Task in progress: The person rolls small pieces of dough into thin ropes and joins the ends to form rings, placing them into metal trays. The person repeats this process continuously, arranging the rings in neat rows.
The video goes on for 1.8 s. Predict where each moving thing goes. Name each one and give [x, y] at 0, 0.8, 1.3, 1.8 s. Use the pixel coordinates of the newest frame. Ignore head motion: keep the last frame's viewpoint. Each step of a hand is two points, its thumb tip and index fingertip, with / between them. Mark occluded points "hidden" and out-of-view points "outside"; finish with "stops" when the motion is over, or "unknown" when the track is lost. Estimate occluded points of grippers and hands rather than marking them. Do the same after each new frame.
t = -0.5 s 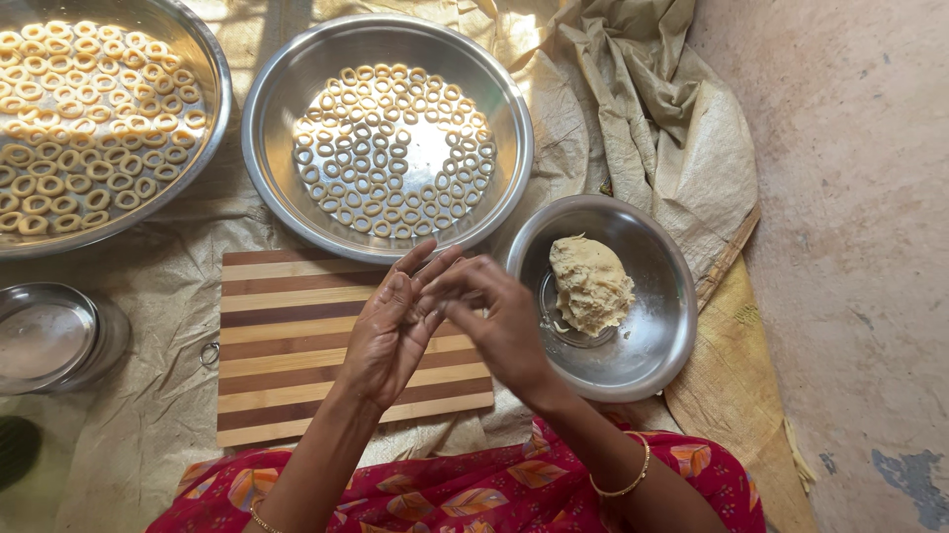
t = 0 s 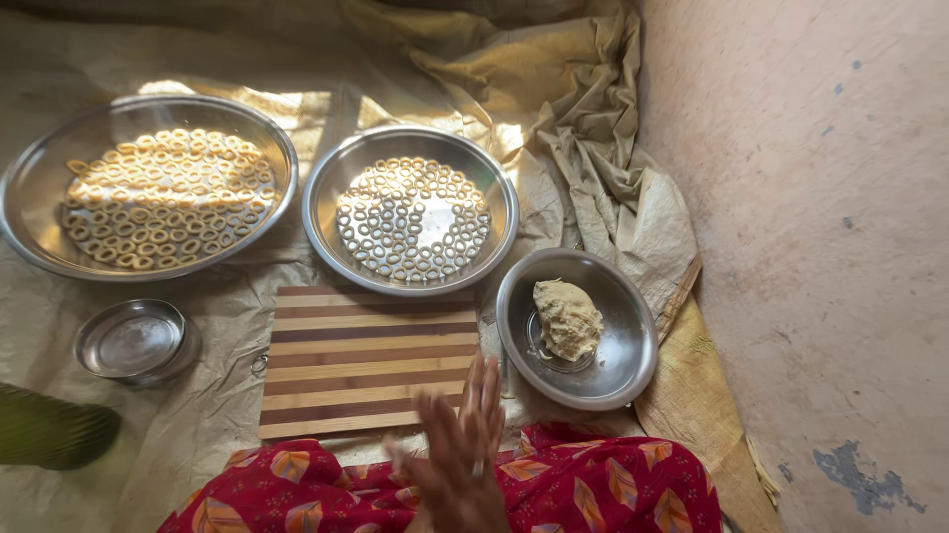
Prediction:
left hand: [443, 411]/[481, 358] [446, 504]/[505, 443] [426, 497]/[498, 458] [422, 521]/[494, 460]
right hand: [391, 462]/[393, 392] [435, 504]/[459, 457] [427, 504]/[429, 470] outside/[462, 453]

